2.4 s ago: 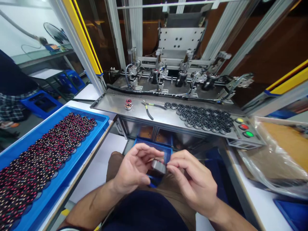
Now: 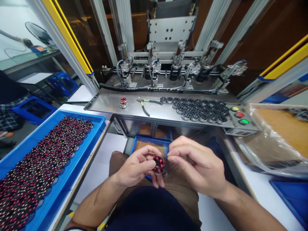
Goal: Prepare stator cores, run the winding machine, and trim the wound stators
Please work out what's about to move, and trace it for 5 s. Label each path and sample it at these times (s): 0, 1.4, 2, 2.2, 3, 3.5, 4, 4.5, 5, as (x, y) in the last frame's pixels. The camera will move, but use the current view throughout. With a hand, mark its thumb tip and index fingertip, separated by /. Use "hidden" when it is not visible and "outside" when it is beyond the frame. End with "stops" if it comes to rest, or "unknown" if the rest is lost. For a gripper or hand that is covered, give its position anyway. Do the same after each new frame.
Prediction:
red-wire wound stator: (159, 165) (154, 146) (157, 158) (160, 159) (158, 157) (154, 156) (159, 165) (153, 160) (127, 160)
left hand: (155, 161)/(161, 156) (153, 158)/(148, 145) (156, 168)/(153, 157) (157, 176)/(152, 144) (159, 167)/(160, 148) (155, 164)/(156, 147) (155, 175)/(163, 160) (152, 166)/(158, 155) (129, 167)/(130, 153)
right hand: (172, 155)/(169, 160) (160, 155)/(162, 168) (168, 155)/(154, 161) (167, 164)/(156, 155) (166, 162)/(166, 162) (177, 150)/(176, 157) (171, 161)/(168, 165) (161, 179)/(161, 170) (158, 146)/(155, 148)

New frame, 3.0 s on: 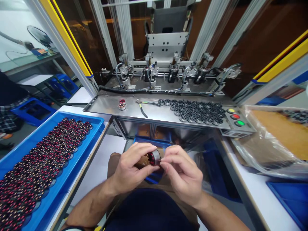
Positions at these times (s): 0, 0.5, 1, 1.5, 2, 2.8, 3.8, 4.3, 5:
red-wire wound stator: (154, 158) (151, 156) (155, 165) (150, 160) (124, 161) (118, 149) (135, 149) (135, 151) (133, 155)
green-handled cutting pliers: (142, 105) (142, 105) (142, 105) (142, 105) (142, 105) (141, 106) (158, 172) (151, 173) (153, 175)
left hand: (156, 168)/(157, 148) (152, 165)/(152, 148) (152, 175)/(159, 160) (149, 167)/(155, 155) (127, 167)/(128, 153) (116, 148)/(117, 141) (138, 154)/(136, 141) (138, 157)/(136, 144) (134, 159)/(135, 149)
right hand: (163, 162)/(162, 162) (174, 151)/(172, 158) (167, 162)/(164, 165) (157, 178)/(157, 170) (155, 146)/(151, 149) (142, 112)/(145, 105) (157, 185)/(153, 161) (154, 185)/(145, 161) (157, 186)/(147, 163)

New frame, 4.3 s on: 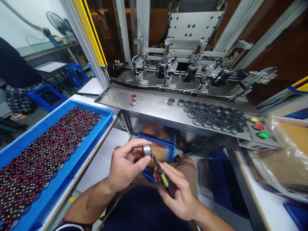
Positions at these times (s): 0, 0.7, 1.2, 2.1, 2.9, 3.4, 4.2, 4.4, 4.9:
red-wire wound stator: (147, 151) (145, 155) (146, 157) (149, 162) (149, 157) (151, 157) (151, 157) (152, 157) (138, 151)
green-handled cutting pliers: (162, 176) (163, 178) (161, 178) (163, 177) (176, 183) (171, 184) (170, 181) (172, 175) (177, 169)
left hand: (150, 158)/(150, 144) (145, 159)/(148, 149) (146, 161)/(149, 152) (147, 167)/(152, 158) (147, 162)/(150, 154) (148, 163)/(151, 153) (148, 162)/(152, 154) (147, 163)/(150, 154) (132, 155)/(138, 135)
right hand: (162, 188)/(157, 163) (165, 190)/(158, 165) (165, 189)/(155, 164) (164, 185)/(156, 161) (183, 204)/(171, 171) (183, 211)/(173, 173) (174, 201)/(157, 171) (173, 192)/(161, 165) (179, 186)/(171, 162)

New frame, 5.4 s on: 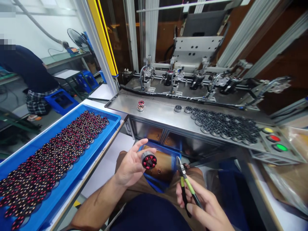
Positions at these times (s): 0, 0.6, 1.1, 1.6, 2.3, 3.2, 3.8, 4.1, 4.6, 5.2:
red-wire wound stator: (149, 160) (104, 150) (110, 122) stops
green-handled cutting pliers: (186, 181) (166, 108) (158, 106) (160, 106) (157, 108) (159, 109) stops
copper-wire wound stator: (140, 108) (140, 108) (140, 108) (140, 108) (139, 106) (157, 155) (160, 163) (162, 162) (161, 158) (165, 166)
left hand: (144, 166)/(146, 141) (108, 153)/(104, 139) (114, 122)/(113, 119) (114, 121)/(112, 119) (143, 107)/(141, 102) (154, 161)/(153, 146) (161, 172)/(153, 148) (162, 170)/(156, 147) (161, 168)/(154, 144) (166, 183)/(160, 148)
right hand: (187, 199)/(177, 173) (167, 116)/(167, 104) (158, 109)/(160, 104) (159, 109)/(165, 105) (157, 111)/(161, 107) (165, 157)/(168, 167) (172, 194)/(165, 183) (159, 185)/(157, 181) (159, 188)/(157, 184) (173, 168)/(176, 182)

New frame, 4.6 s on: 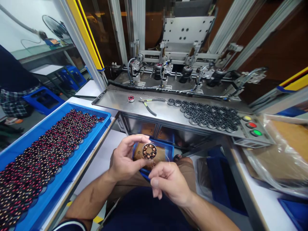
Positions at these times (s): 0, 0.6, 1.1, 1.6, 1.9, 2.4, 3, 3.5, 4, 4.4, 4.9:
copper-wire wound stator: (149, 151) (154, 159) (150, 157) (152, 159) (153, 158) (153, 164) (154, 163) (150, 161) (150, 163) (150, 165) (154, 167)
left hand: (151, 161)/(142, 138) (155, 175)/(148, 142) (151, 170)/(143, 141) (153, 170)/(152, 147) (157, 180)/(157, 149) (156, 173)/(154, 156) (157, 173)/(155, 155) (156, 171)/(152, 152) (155, 174)/(154, 153) (154, 175)/(154, 154) (159, 181)/(159, 158)
right hand: (149, 180)/(147, 177) (161, 160)/(164, 173) (168, 178)/(168, 176) (167, 163)/(168, 172) (166, 167)/(167, 175) (165, 159)/(165, 166) (166, 153)/(165, 160) (164, 163)/(164, 166) (165, 167)/(162, 166) (164, 170)/(161, 170) (164, 180)/(166, 166)

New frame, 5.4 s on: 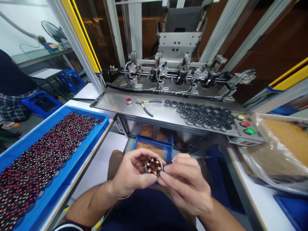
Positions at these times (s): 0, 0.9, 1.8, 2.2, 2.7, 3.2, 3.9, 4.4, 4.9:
copper-wire wound stator: (154, 167) (155, 161) (156, 167) (154, 164) (157, 165) (158, 169) (158, 167) (161, 176) (159, 173)
left hand: (159, 181)/(159, 158) (151, 169)/(157, 154) (152, 169)/(156, 162) (157, 179)/(151, 158) (156, 178)/(151, 157) (154, 166)/(163, 170) (156, 171)/(160, 163) (152, 153)/(167, 181) (148, 155)/(158, 159)
right hand: (165, 176)/(160, 177) (165, 165)/(163, 167) (167, 168)/(163, 171) (165, 160)/(164, 171) (164, 159)/(162, 170) (168, 173)/(165, 175) (168, 172)/(165, 170) (172, 171)/(168, 174) (172, 167)/(168, 173)

